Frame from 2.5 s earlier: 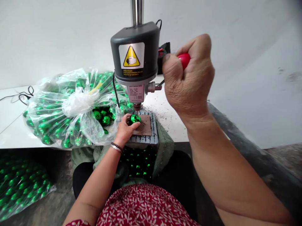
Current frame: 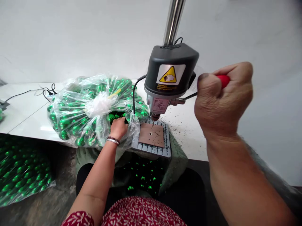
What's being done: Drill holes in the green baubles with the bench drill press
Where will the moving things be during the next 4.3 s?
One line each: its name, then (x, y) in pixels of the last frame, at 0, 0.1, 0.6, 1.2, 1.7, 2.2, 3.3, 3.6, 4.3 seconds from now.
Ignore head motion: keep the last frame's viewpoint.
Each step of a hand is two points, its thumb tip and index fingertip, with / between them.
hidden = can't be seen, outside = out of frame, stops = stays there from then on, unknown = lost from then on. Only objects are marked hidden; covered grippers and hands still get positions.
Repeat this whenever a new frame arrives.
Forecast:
drill press feed lever with red knob: (221, 81) (220, 82) (217, 82) (216, 80) (215, 80) (216, 85) (218, 90) (214, 106) (202, 125)
shiny green bauble: hidden hidden hidden (136, 127) (150, 128) (152, 129) stops
left hand: (125, 123)/(127, 119) (128, 124)/(129, 120) (126, 127)/(129, 121) (138, 127)/(135, 119) (151, 130)/(143, 124) (153, 135)/(150, 123) (154, 136)/(150, 125) (154, 136)/(150, 124) (153, 135)/(151, 127)
right hand: (207, 74)/(206, 80) (206, 76)/(207, 80) (202, 75)/(211, 79) (205, 73)/(209, 78) (205, 70)/(210, 77) (208, 78)/(212, 82) (207, 83)/(212, 91) (204, 97)/(206, 102) (191, 119)/(192, 120)

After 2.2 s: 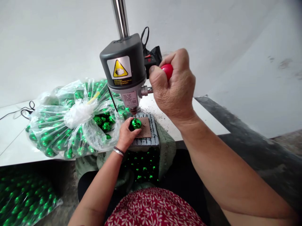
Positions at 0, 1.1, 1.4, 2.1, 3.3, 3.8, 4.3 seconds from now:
drill press feed lever with red knob: (166, 72) (168, 76) (169, 91) (168, 110) (155, 54) (159, 54) (159, 54)
shiny green bauble: (135, 124) (136, 125) (137, 125) (137, 126) (128, 121) stops
left hand: (139, 129)/(134, 118) (140, 130)/(135, 120) (141, 130)/(135, 120) (140, 129)/(137, 122) (126, 163)/(131, 161) (122, 162)/(127, 160) (101, 128)/(105, 122)
right hand: (155, 67)/(161, 70) (157, 72)/(163, 78) (158, 85)/(161, 89) (157, 107)/(158, 108) (157, 20)/(140, 58) (165, 27)/(141, 50) (151, 51)/(144, 58)

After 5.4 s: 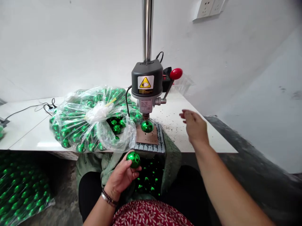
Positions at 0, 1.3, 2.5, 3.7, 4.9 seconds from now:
shiny green bauble: (134, 159) (133, 168) (140, 168) (142, 129) (144, 129)
left hand: (132, 161)/(133, 152) (133, 167)/(133, 161) (138, 172)/(138, 157) (147, 129)/(143, 128) (148, 133)/(144, 125)
right hand: (185, 111)/(180, 111) (143, 135)/(145, 125) (140, 177)/(140, 158) (168, 158)/(163, 156) (168, 160)/(163, 158)

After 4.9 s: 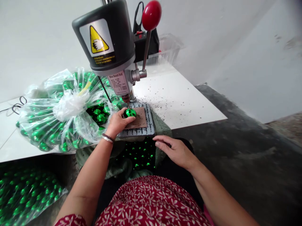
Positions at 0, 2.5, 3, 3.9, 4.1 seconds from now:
drill press feed lever with red knob: (151, 16) (151, 16) (143, 28) (155, 31) (158, 36)

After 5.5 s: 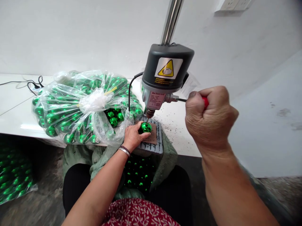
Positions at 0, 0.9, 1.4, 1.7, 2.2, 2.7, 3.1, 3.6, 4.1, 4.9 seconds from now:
drill press feed lever with red knob: (203, 102) (197, 117) (211, 78) (211, 74) (210, 76) (208, 75) (203, 75) (201, 73) (200, 74) (199, 73)
shiny green bauble: (145, 129) (146, 129) (145, 129) (142, 138) hidden hidden hidden hidden hidden hidden
shiny green bauble: hidden hidden hidden hidden hidden (123, 118) (137, 125) (139, 125) (144, 126) (144, 126)
left hand: (149, 134)/(144, 123) (149, 134)/(144, 124) (148, 135)/(145, 125) (145, 147)/(143, 132) (118, 122)/(119, 118) (125, 121)/(123, 112) (136, 122)/(135, 117) (143, 129)/(138, 119) (145, 131)/(143, 120) (148, 132)/(145, 122)
right hand: (195, 95)/(194, 101) (186, 111)/(187, 112) (201, 74)/(199, 84) (203, 65)/(198, 76) (206, 64)/(197, 75) (206, 63)/(198, 75) (202, 63)/(200, 75) (205, 61)/(206, 75) (203, 63)/(208, 76) (202, 63)/(209, 75)

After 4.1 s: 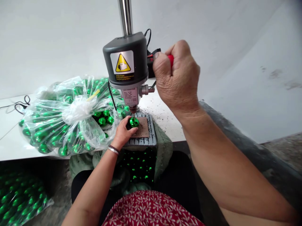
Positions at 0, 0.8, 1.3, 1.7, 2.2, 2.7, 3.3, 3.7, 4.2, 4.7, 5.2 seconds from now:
drill press feed lever with red knob: (168, 60) (168, 61) (170, 71) (170, 83) (170, 90) (168, 101) (170, 68) (172, 58) stops
shiny green bauble: (134, 123) (134, 123) (136, 124) (136, 124) (136, 124) (136, 125) (135, 125) (131, 148) hidden hidden hidden
left hand: (136, 127)/(132, 117) (138, 128)/(134, 118) (139, 129)/(134, 118) (140, 129)/(135, 119) (139, 129)/(135, 119) (139, 129)/(135, 120) (139, 130)/(135, 122) (132, 154)/(133, 138) (112, 123)/(114, 117) (112, 128)/(117, 119) (109, 121)/(105, 113)
right hand: (157, 51)/(167, 63) (156, 51)/(167, 62) (161, 62)/(165, 74) (160, 79)/(165, 86) (159, 87)/(163, 90) (158, 96)/(161, 101) (159, 68)/(162, 76) (159, 54)/(165, 63) (158, 51)/(163, 62) (157, 56)/(163, 63) (157, 57)/(163, 62)

